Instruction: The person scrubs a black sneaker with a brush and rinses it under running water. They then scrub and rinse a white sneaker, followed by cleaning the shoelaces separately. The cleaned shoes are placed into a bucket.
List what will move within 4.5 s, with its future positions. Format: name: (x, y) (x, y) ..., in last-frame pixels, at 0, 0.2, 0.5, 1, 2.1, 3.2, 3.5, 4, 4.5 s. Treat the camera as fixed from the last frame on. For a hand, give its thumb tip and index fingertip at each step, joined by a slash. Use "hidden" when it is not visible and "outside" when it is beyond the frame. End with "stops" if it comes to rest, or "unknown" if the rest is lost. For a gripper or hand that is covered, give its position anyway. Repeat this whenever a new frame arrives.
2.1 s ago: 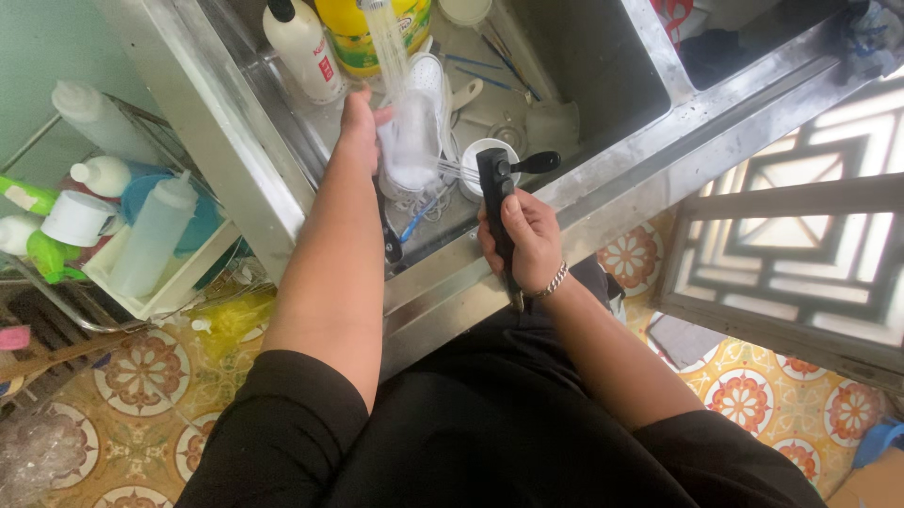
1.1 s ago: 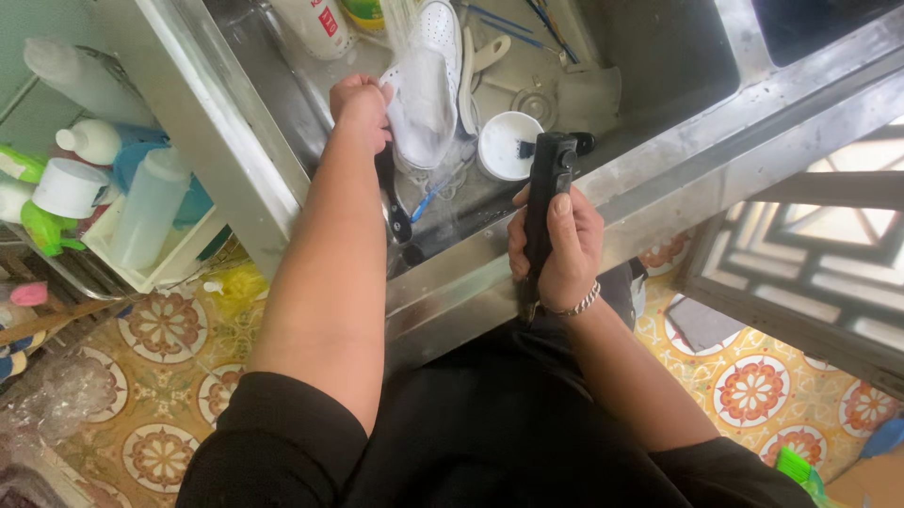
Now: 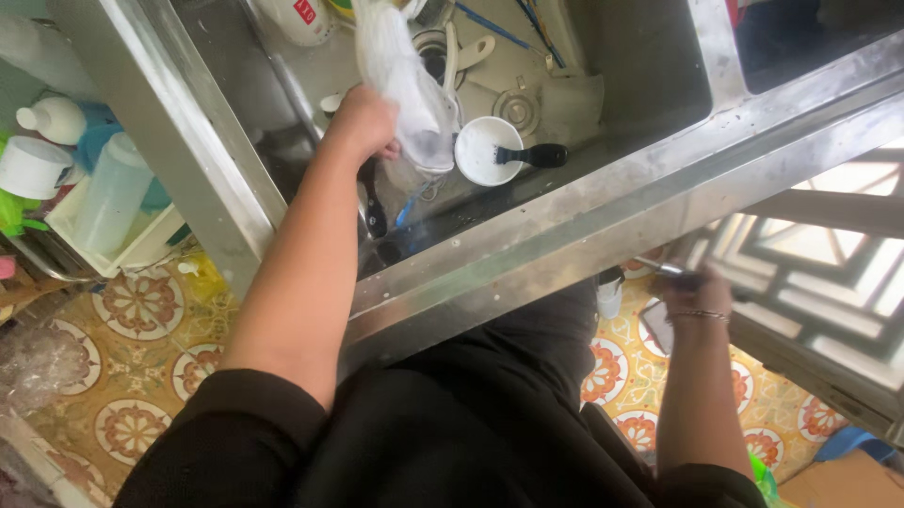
white sneaker: (403, 92) (375, 112) (345, 124) (350, 93) outside (441, 54) (415, 57) (402, 85) (400, 109)
black handheld cleaning nozzle with hose: (688, 284) (651, 294) hidden hidden hidden hidden hidden hidden hidden
left hand: (391, 107)/(397, 123) (366, 121)/(384, 146) (336, 133)/(382, 164) (361, 146)/(371, 168) (412, 87)/(420, 61) (368, 55)/(380, 62) (346, 47)/(379, 69) (330, 42)/(397, 61) (369, 65)/(423, 78)
right hand: (715, 258)/(714, 264) (668, 270)/(683, 280) (735, 159)/(765, 145) (421, 53)/(395, 87) outside (445, 36)/(441, 61) (406, 54)/(413, 80) (412, 41)/(396, 84) (418, 102)/(417, 59)

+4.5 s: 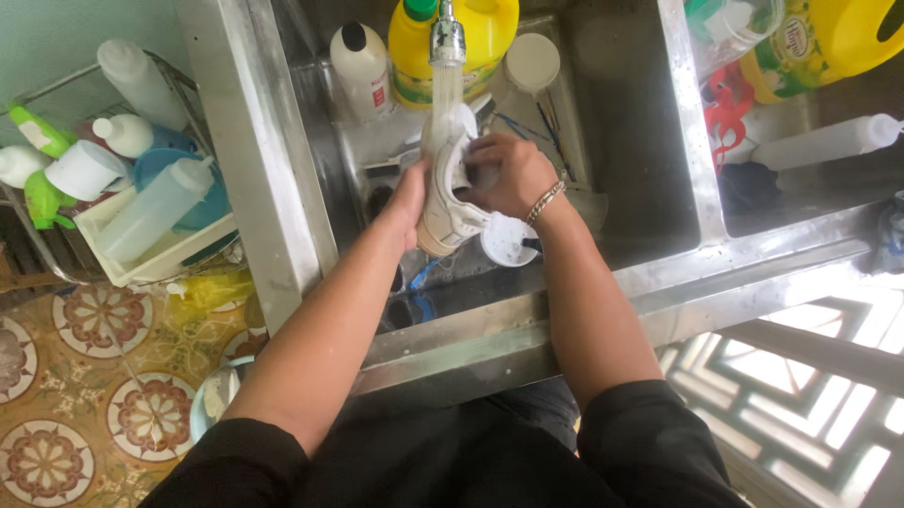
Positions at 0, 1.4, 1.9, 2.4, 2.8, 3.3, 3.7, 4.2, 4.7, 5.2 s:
white sneaker: (446, 183) (437, 188) (442, 186) (429, 177) (428, 174) (447, 177) (439, 174) (419, 165) (428, 172) (386, 132)
left hand: (427, 143)/(468, 161) (406, 166)/(424, 193) (409, 160)/(417, 186) (404, 158)/(421, 187) (403, 155)/(417, 184) (416, 155)/(427, 186) (412, 162)/(422, 181) (403, 162)/(415, 184) (398, 164)/(413, 181) (365, 147)/(386, 149)
right hand: (466, 183)/(472, 150) (425, 186)/(423, 169) (423, 170)/(426, 157) (419, 181)/(419, 169) (421, 182)/(417, 158) (430, 176)/(427, 157) (423, 162)/(418, 144) (419, 176)/(413, 155) (420, 177)/(419, 155) (435, 201)/(421, 197)

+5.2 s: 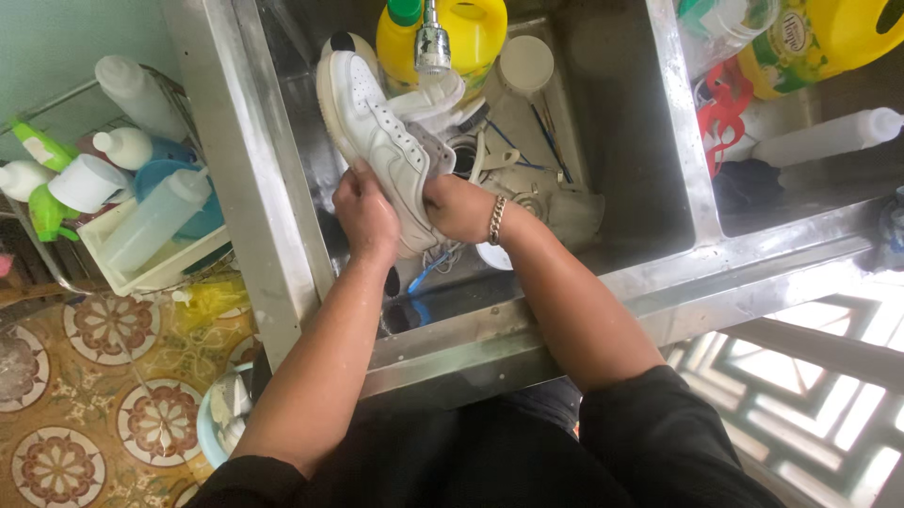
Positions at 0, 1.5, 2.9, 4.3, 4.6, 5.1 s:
white sneaker: (381, 144) (349, 153) (375, 178) (360, 155) stops
black handheld cleaning nozzle with hose: hidden hidden (720, 407) (487, 297) (477, 301) (493, 284)
left hand: (361, 159)/(382, 160) (334, 187)/(360, 164) (345, 198)/(383, 185) (316, 172)/(359, 155) (322, 171)/(359, 152) (321, 175)/(356, 159)
right hand: (432, 210)/(418, 206) (741, 255)/(787, 228) (762, 415)/(685, 393) (436, 291)/(495, 318) (432, 289)/(493, 314) (447, 276)/(506, 303)

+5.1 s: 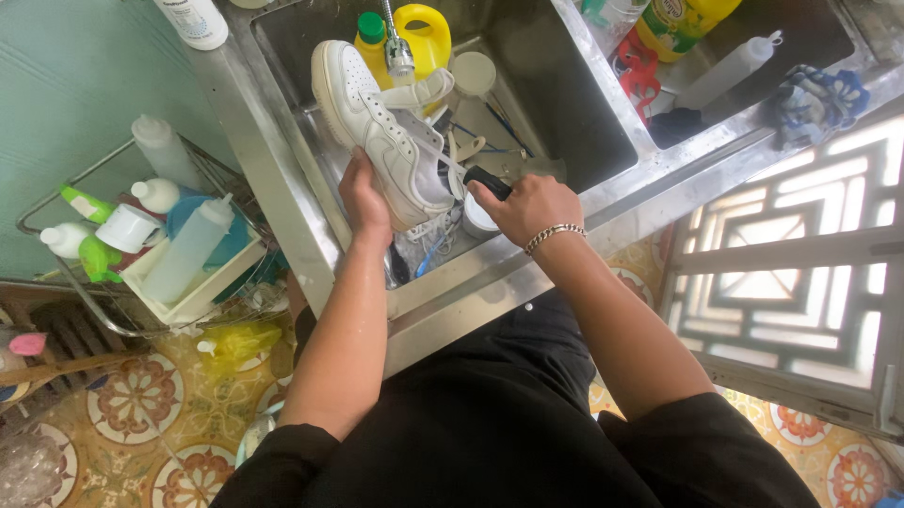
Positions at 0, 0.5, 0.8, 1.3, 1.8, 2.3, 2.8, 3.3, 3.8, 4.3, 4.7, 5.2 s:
black handheld cleaning nozzle with hose: (506, 195) (506, 190) (505, 183) (502, 197) (494, 184) (489, 198) (489, 205) (490, 203) (487, 210) (491, 191) (489, 188) (481, 177)
right hand: (471, 189)/(518, 217) (470, 185)/(518, 211) (470, 185)/(519, 211) (467, 188)/(515, 210) (456, 187)/(504, 211) (454, 195)/(505, 216) (455, 202)/(503, 221) (456, 204)/(503, 226) (452, 212)/(502, 229) (456, 190)/(503, 209) (456, 186)/(501, 208) (448, 174)/(495, 205)

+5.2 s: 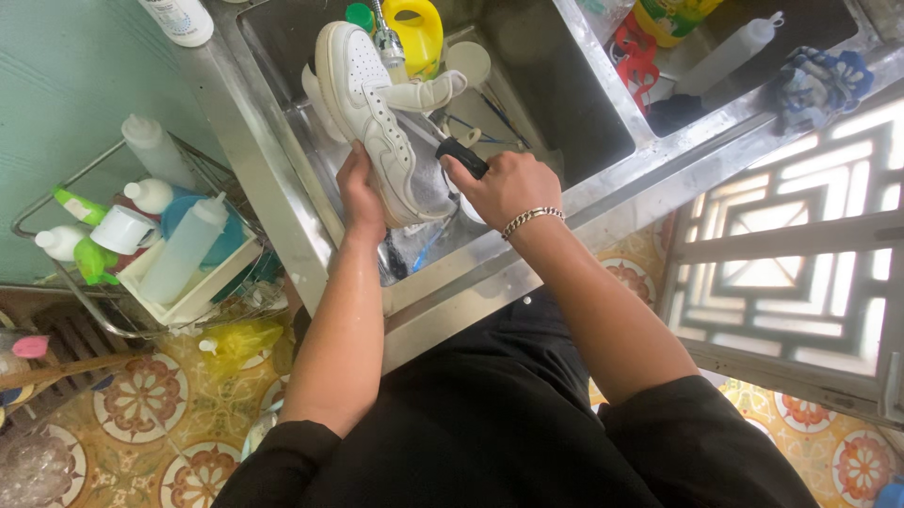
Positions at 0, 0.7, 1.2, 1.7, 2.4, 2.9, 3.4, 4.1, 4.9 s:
white sneaker: (379, 127) (374, 125) (403, 124) (419, 91) (438, 147) (464, 129) (464, 133) (452, 136) (476, 113)
black handheld cleaning nozzle with hose: (477, 167) (474, 184) (657, 211) (632, 285) hidden hidden hidden hidden hidden
left hand: (354, 144)/(381, 133) (348, 142)/(379, 132) (378, 144)/(373, 117) (405, 147)/(369, 103) (426, 137)/(446, 129) (428, 115)/(421, 135) (467, 121)/(428, 142) (462, 122)/(427, 141) (453, 97)/(442, 125)
right hand: (443, 164)/(492, 195) (439, 182)/(488, 206) (628, 203)/(630, 219) (649, 258)/(652, 273) (489, 89)/(448, 100) (502, 94)/(480, 110) (497, 97)/(471, 117) (458, 122)/(442, 127) (475, 108)/(471, 108)

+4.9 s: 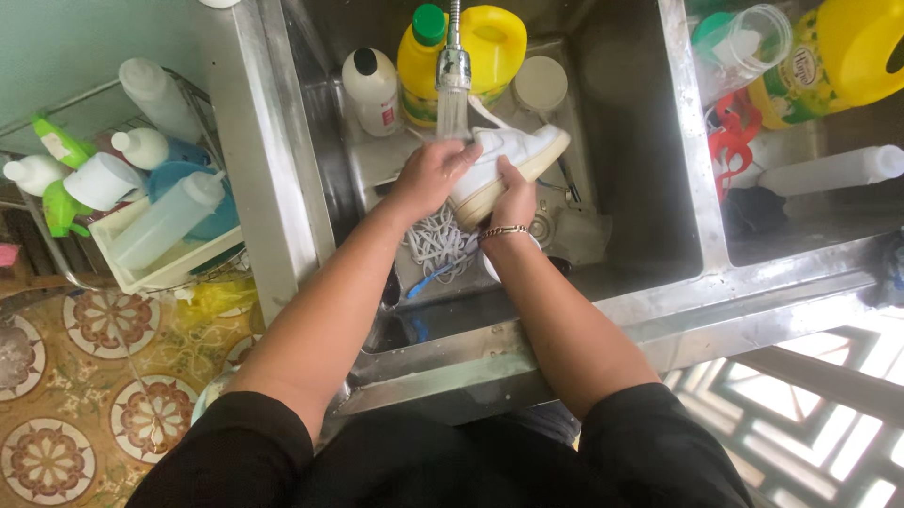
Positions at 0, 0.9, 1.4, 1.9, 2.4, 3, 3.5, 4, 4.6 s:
white sneaker: (504, 167) (481, 112) (522, 163) (458, 163) (452, 172) (475, 147) (556, 78) (509, 135) (529, 172)
left hand: (479, 150)/(461, 171) (461, 164)/(471, 161) (473, 206)/(466, 168) (425, 206)/(436, 178) (422, 225)/(440, 188) (239, 334)/(227, 312) (191, 485)/(179, 470) outside outside
right hand: (505, 159)/(503, 150) (471, 175)/(537, 134) (523, 160)/(516, 138) (472, 149)/(435, 167) (457, 166)/(430, 181) (454, 168)/(454, 174) (504, 153)/(571, 125) (579, 147)/(591, 124) (540, 150)/(505, 144)

